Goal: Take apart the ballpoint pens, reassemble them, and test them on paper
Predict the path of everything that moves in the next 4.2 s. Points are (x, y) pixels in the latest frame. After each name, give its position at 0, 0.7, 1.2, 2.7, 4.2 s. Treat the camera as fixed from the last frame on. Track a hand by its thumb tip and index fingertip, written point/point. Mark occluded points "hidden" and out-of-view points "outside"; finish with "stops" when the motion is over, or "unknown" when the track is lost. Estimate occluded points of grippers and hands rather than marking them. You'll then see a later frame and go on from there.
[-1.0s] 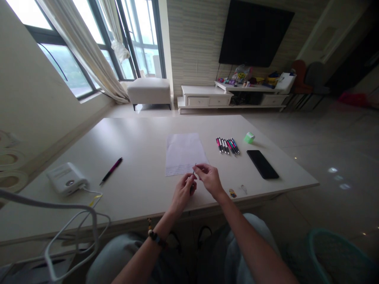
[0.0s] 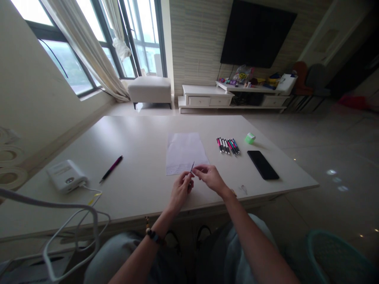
thin ink refill: (192, 168) (207, 157) (198, 180) stops
left hand: (193, 174)/(194, 178) (190, 173)/(192, 175) (191, 173)/(190, 176) (162, 181)/(162, 185) (192, 180)/(186, 181)
right hand: (194, 169)/(192, 172) (202, 158)/(199, 161) (198, 173)/(199, 167) (228, 173)/(224, 176) (195, 186)/(200, 181)

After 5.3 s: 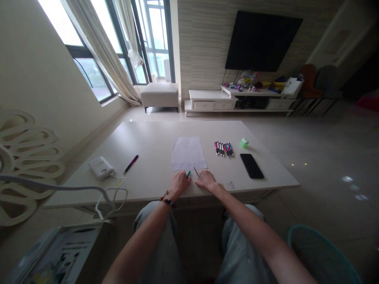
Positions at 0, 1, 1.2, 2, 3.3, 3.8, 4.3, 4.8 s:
teal ballpoint pen (barrel): (188, 175) (196, 173) (196, 173) (195, 173) (190, 176) (190, 178) (194, 177) (194, 177)
thin ink refill: (197, 173) (204, 157) (201, 160) hidden (190, 165) (191, 167) (197, 168) (198, 168)
left hand: (189, 177)/(187, 177) (198, 173)/(200, 174) (198, 174)/(201, 174) (198, 173)/(199, 171) (191, 171)/(193, 178) (192, 173)/(193, 180) (197, 174)/(196, 180) (197, 174)/(196, 181)
right hand: (199, 181)/(199, 179) (201, 163)/(200, 165) (199, 165)/(198, 166) (196, 165)/(198, 170) (203, 168)/(201, 170) (202, 161)/(201, 161) stops

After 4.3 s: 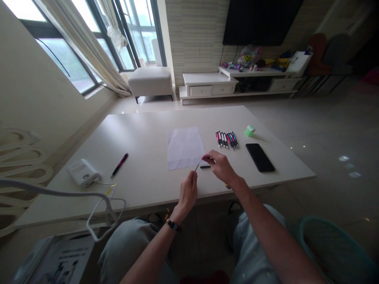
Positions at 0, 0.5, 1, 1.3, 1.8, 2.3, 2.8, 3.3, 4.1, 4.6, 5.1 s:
teal ballpoint pen (barrel): (193, 177) (193, 177) (192, 177) (192, 177) (187, 177) (188, 176) (192, 176) (190, 174) (185, 165) (187, 167) (189, 170)
black pen grip section with silver tip: (205, 166) (205, 166) (205, 166) (205, 166) (204, 167) (200, 159) (200, 162) (194, 168) (191, 160) (191, 163) (194, 165)
thin ink refill: (196, 168) (197, 168) (197, 168) (197, 169) (188, 166) (190, 165) (196, 169) hidden hidden hidden hidden
left hand: (196, 175)/(197, 181) (196, 175)/(197, 182) (196, 175)/(197, 179) (196, 175)/(197, 176) (192, 171)/(194, 174) (191, 171)/(194, 176) (196, 174)/(198, 178) (196, 171)/(198, 172) (191, 166)/(193, 165) (192, 168)/(193, 166) (195, 171)/(197, 168)
right hand: (205, 159)/(202, 161) (205, 160)/(201, 162) (204, 163)/(199, 159) (203, 164)/(198, 158) (208, 168)/(207, 164) (205, 154)/(204, 153) (204, 156)/(203, 157) (197, 163)/(196, 163) (193, 157)/(192, 157) (193, 160)/(194, 161) (197, 161)/(196, 162)

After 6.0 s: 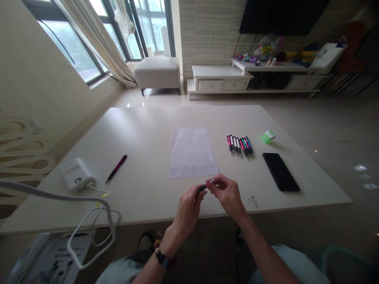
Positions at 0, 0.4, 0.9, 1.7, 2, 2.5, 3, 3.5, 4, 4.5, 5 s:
teal ballpoint pen (barrel): (197, 192) (196, 200) (197, 200) (201, 204) (197, 207) (193, 216) (192, 214) (199, 209) (198, 205) (210, 185) (249, 179)
black pen grip section with silver tip: (203, 188) (202, 195) (203, 194) (208, 198) (204, 200) (200, 209) (200, 205) (206, 201) (216, 198) (225, 194) (234, 191)
left hand: (204, 192)/(207, 188) (205, 197)/(207, 194) (206, 196)/(209, 194) (211, 201)/(213, 202) (208, 203)/(210, 208) (205, 211)/(206, 211) (206, 208)/(206, 212) (210, 202)/(211, 207) (193, 189)/(198, 189) (191, 187)/(200, 183) (200, 197)/(197, 183)
right hand: (207, 184)/(207, 185) (205, 188)/(210, 191) (207, 189)/(209, 189) (214, 194)/(212, 192) (209, 197)/(207, 195) (203, 203)/(210, 204) (205, 197)/(204, 196) (212, 194)/(209, 191) (200, 210)/(188, 207) (215, 193)/(211, 187) (259, 165)/(254, 177)

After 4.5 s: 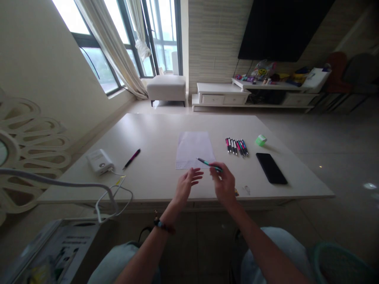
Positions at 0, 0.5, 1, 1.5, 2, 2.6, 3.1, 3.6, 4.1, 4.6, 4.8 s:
teal ballpoint pen (barrel): (208, 164) (239, 164) (237, 164) (219, 166) (220, 169) (217, 170) (221, 160) (215, 167) (213, 166) (216, 157) (233, 149)
black pen grip section with silver tip: (220, 176) (228, 174) (229, 178) (208, 168) (209, 173) (208, 174) (209, 176) (211, 179) (212, 182) hidden hidden
white sheet of paper: (195, 149) (197, 151) (201, 159) (197, 158) stops
left hand: (194, 169)/(200, 169) (201, 184)/(198, 173) (207, 202)/(206, 186) (200, 201)/(207, 185) (200, 201)/(206, 187) (200, 201)/(207, 187) (207, 195)/(204, 180) (220, 195)/(221, 200) (215, 189)/(217, 194) (213, 187)/(214, 191) (213, 192)/(214, 194)
right hand: (212, 169)/(210, 166) (247, 153)/(243, 161) (242, 151)/(235, 156) (214, 159)/(211, 168) (208, 169)/(206, 173) (208, 171)/(206, 175) (217, 165)/(219, 155) (211, 171)/(215, 157) (211, 174)/(207, 176) (217, 166)/(215, 170) (231, 155)/(228, 157)

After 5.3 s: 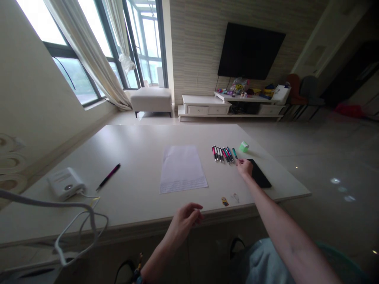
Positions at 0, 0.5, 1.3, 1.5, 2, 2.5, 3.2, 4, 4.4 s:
magenta ballpoint pen with black grip: (109, 176) (109, 176) (109, 176) (109, 176) (109, 177) (121, 171) (191, 185) (195, 191) (194, 192)
left hand: (202, 210)/(203, 211) (201, 212)/(203, 212) (169, 187)/(171, 186) (135, 177)/(135, 171) (115, 183)/(110, 185) (123, 178)/(120, 177) (184, 193)/(180, 180) (188, 194)/(192, 190) (189, 195)/(193, 192)
right hand: (238, 160)/(237, 161) (236, 161)/(235, 160) (234, 160)/(233, 159) (233, 162)/(233, 161) (232, 171)/(230, 167) (243, 177)/(243, 172) (192, 192)/(190, 197) (200, 180)/(200, 197) (196, 183)/(198, 199)

